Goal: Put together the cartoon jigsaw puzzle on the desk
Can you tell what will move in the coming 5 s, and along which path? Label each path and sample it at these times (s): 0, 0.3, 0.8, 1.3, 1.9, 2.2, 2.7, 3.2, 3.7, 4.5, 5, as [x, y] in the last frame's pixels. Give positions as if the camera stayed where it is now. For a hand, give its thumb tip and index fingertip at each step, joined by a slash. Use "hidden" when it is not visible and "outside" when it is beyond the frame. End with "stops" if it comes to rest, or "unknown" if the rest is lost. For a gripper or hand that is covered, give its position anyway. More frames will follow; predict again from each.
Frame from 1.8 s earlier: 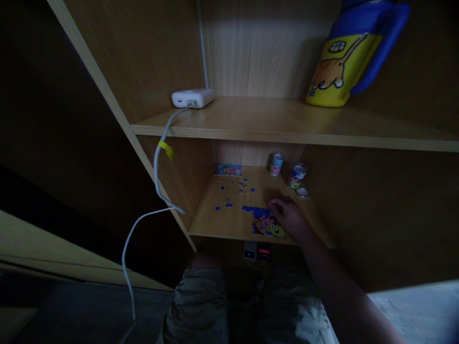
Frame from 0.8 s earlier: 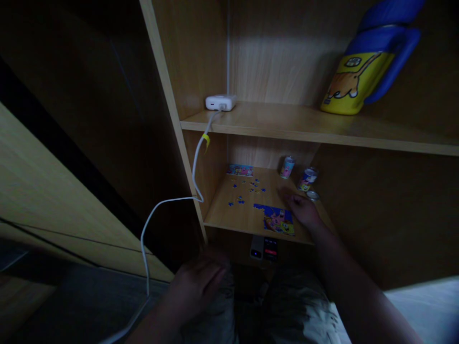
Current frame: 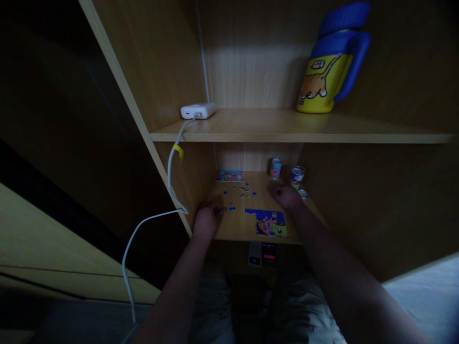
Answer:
blue puzzle piece: hidden hidden [224, 206] [238, 207] [246, 212] [248, 217] [222, 208] hidden hidden hidden hidden
blue puzzle piece: [232, 208] [232, 208] [232, 208] [232, 208] [232, 208] [232, 208] [232, 208] [234, 212] [235, 215] [241, 218] [247, 216]
left hand: [223, 211]/[221, 212] [224, 212]/[225, 214] [223, 208]/[226, 209] [235, 208]/[236, 208] [244, 215]/[250, 211] [245, 215]/[251, 216] [217, 209]/[223, 208] [231, 212]/[234, 209] [237, 218]/[233, 213] [240, 222]/[240, 217] [246, 220]/[246, 216]

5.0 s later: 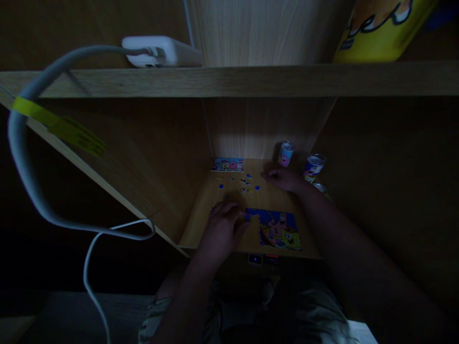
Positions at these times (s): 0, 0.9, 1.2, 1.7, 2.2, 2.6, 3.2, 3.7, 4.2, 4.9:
left hand: [246, 223]/[246, 219] [242, 218]/[242, 215] [228, 210]/[227, 208] [217, 197]/[221, 197] [219, 205]/[227, 195] [237, 209]/[241, 209] [236, 206]/[233, 197] [236, 205]/[236, 203] stops
right hand: [263, 176]/[271, 184] [263, 176]/[270, 184] [262, 176]/[270, 184] [262, 175]/[270, 184] [262, 177]/[270, 184] [258, 190]/[256, 187] [261, 194]/[261, 191] [261, 191]/[261, 189] [256, 181]/[250, 179] [256, 183]/[255, 185]

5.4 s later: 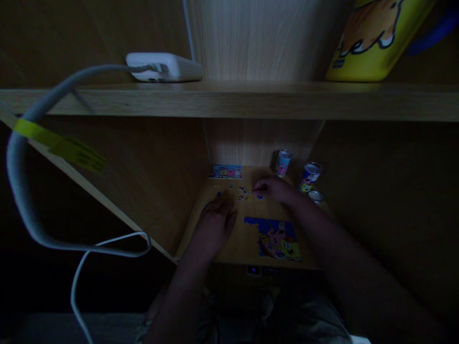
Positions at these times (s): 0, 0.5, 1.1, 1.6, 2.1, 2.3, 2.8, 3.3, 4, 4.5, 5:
light blue patterned puzzle piece: [253, 190] [254, 192] [254, 189] [260, 187] [256, 187] [255, 188] [244, 223] [246, 226] hidden hidden [249, 221]
left hand: [235, 214]/[234, 213] [235, 214]/[235, 213] [233, 213]/[236, 214] [258, 203]/[257, 205] [256, 193]/[261, 187] [255, 192]/[261, 189] [244, 231]/[242, 222] [246, 231]/[246, 222] [250, 234]/[246, 224] [247, 229]/[247, 225] [245, 228]/[249, 226]
right hand: [254, 193]/[255, 193] [255, 196]/[256, 194] [254, 191]/[253, 189] [259, 187]/[259, 185] [258, 188]/[259, 186] [259, 188]/[262, 184] [260, 183]/[262, 187] [259, 185]/[261, 186] stops

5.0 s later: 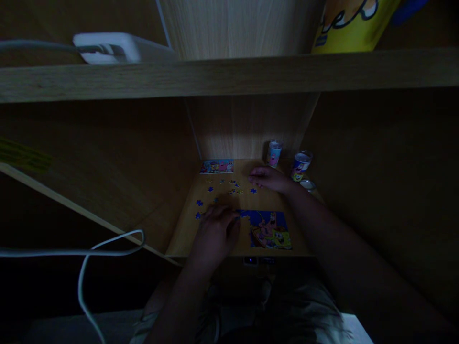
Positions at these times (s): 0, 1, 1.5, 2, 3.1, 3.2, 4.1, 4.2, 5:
partly assembled cartoon jigsaw puzzle: [270, 229] [270, 229] [270, 229] [268, 226] [265, 216] [265, 216] [262, 220] stops
blue puzzle piece: [253, 191] [253, 191] [253, 191] [252, 191] [254, 192] [253, 191] [242, 200] [240, 202] [238, 206]
left hand: [236, 222]/[240, 219] [239, 221]/[240, 219] [241, 223]/[243, 220] [263, 250]/[265, 229] [261, 246]/[260, 224] [251, 232]/[252, 225] [232, 224]/[237, 220] stops
right hand: [249, 182]/[251, 181] [249, 181]/[251, 181] [249, 182]/[250, 183] [253, 194]/[252, 190] [252, 195]/[253, 192] [252, 193]/[252, 190] [242, 200]/[243, 198] [240, 204]/[241, 200] [241, 208]/[239, 204]

